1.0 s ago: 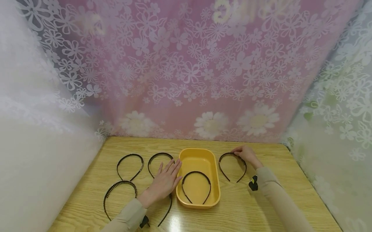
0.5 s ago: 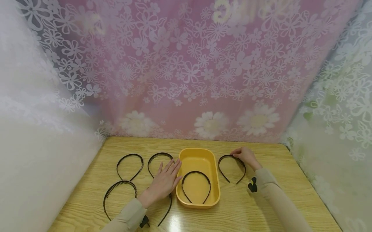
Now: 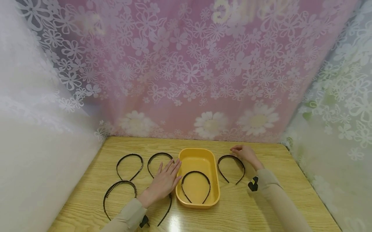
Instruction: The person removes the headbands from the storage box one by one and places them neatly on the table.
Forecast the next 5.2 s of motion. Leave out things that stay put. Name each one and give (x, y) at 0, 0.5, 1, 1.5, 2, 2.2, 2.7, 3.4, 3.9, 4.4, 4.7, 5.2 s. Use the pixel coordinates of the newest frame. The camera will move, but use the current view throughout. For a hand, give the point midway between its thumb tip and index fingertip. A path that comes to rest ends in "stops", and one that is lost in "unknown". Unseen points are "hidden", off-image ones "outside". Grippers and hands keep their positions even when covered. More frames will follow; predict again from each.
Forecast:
black toothed headband: (196, 186) (196, 186) (196, 186) (196, 186) (196, 186) (196, 186) (196, 186) (196, 184) (196, 183) (196, 181) (199, 173) (208, 164)
right hand: (235, 150) (231, 142) (219, 144) (205, 155) (199, 164) (199, 166) (199, 169) (201, 166) (204, 168) (205, 166) (209, 158) (218, 149)

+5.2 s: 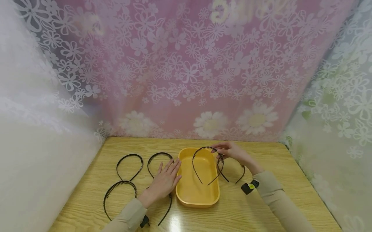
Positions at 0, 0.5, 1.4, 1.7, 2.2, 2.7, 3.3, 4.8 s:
black toothed headband: (208, 163) (223, 159) (251, 160) (259, 163) (264, 166) stops
right hand: (218, 148) (232, 143) (260, 146) (267, 149) (271, 153) (270, 156) (269, 159) (258, 149)

